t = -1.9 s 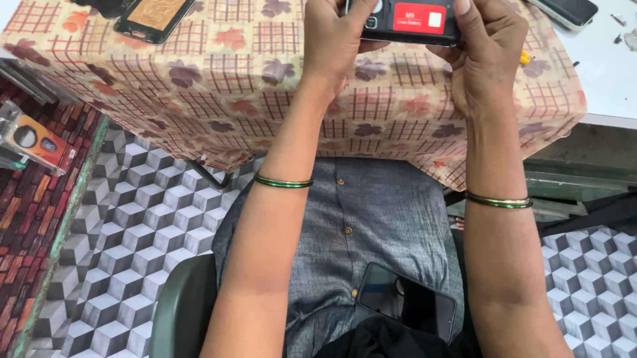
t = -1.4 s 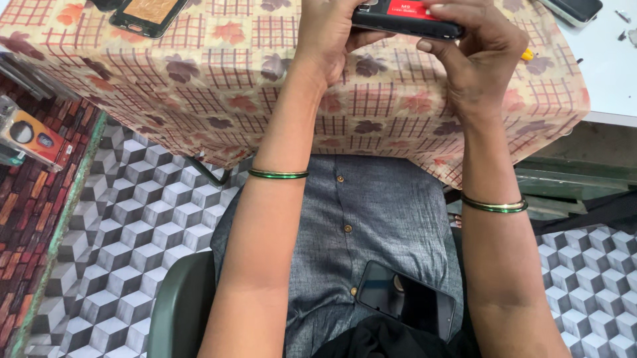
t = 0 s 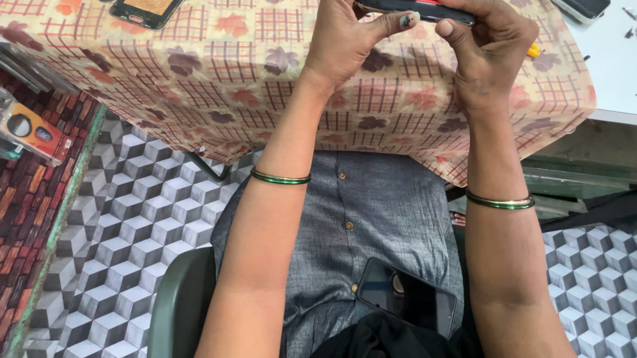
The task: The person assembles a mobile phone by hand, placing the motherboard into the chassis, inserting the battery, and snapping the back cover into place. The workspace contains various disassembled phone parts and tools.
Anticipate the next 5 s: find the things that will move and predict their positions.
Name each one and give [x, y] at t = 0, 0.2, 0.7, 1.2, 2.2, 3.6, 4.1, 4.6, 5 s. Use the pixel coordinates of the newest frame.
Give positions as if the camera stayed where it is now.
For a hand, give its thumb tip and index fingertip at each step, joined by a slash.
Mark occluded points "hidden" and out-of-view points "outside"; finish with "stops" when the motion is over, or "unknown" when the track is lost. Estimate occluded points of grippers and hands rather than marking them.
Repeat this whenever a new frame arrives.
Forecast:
black keypad mobile phone: [415, 9] [415, 8] [415, 8] [414, 2] [409, 2] outside outside stops
left hand: [411, 23]/[399, 3] [414, 19]/[404, 4] [413, 20]/[402, 3] [404, 10]/[396, 2] outside outside outside outside outside
right hand: [437, 20]/[448, 3] [438, 18]/[449, 2] [432, 22]/[446, 3] [455, 15]/outside [413, 34]/[429, 6] outside outside [377, 30]/outside [380, 32]/outside

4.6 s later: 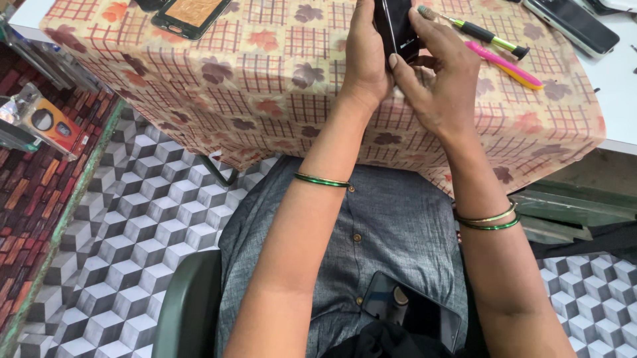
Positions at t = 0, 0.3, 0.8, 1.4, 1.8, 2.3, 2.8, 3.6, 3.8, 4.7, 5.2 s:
black keypad mobile phone: [396, 27] [396, 27] [386, 32] [406, 24] [416, 29] [429, 49] [424, 54] [424, 50] [419, 51] [415, 43] [418, 47]
glossy black phone back cover: [400, 25] [401, 25] [391, 31] [409, 21] [418, 31] [429, 43] [425, 49] [424, 45] [422, 45] [415, 46] [418, 50]
left hand: outside outside/[403, 6] outside outside [385, 14]/[390, 6] [378, 44]/[395, 25] [376, 49]/[395, 28] [376, 42]/[391, 27] [387, 35]/[388, 17] [390, 39]/[387, 26] [392, 42]/[395, 25]
right hand: [396, 57]/[413, 9] [399, 59]/[411, 13] [398, 66]/[403, 26] [429, 49]/[430, 24] [451, 40]/[451, 17] [458, 66]/[456, 37] [448, 70]/[450, 45] [453, 64]/[451, 43] [458, 45]/[454, 34] [442, 62]/[445, 39] [441, 61]/[444, 37]

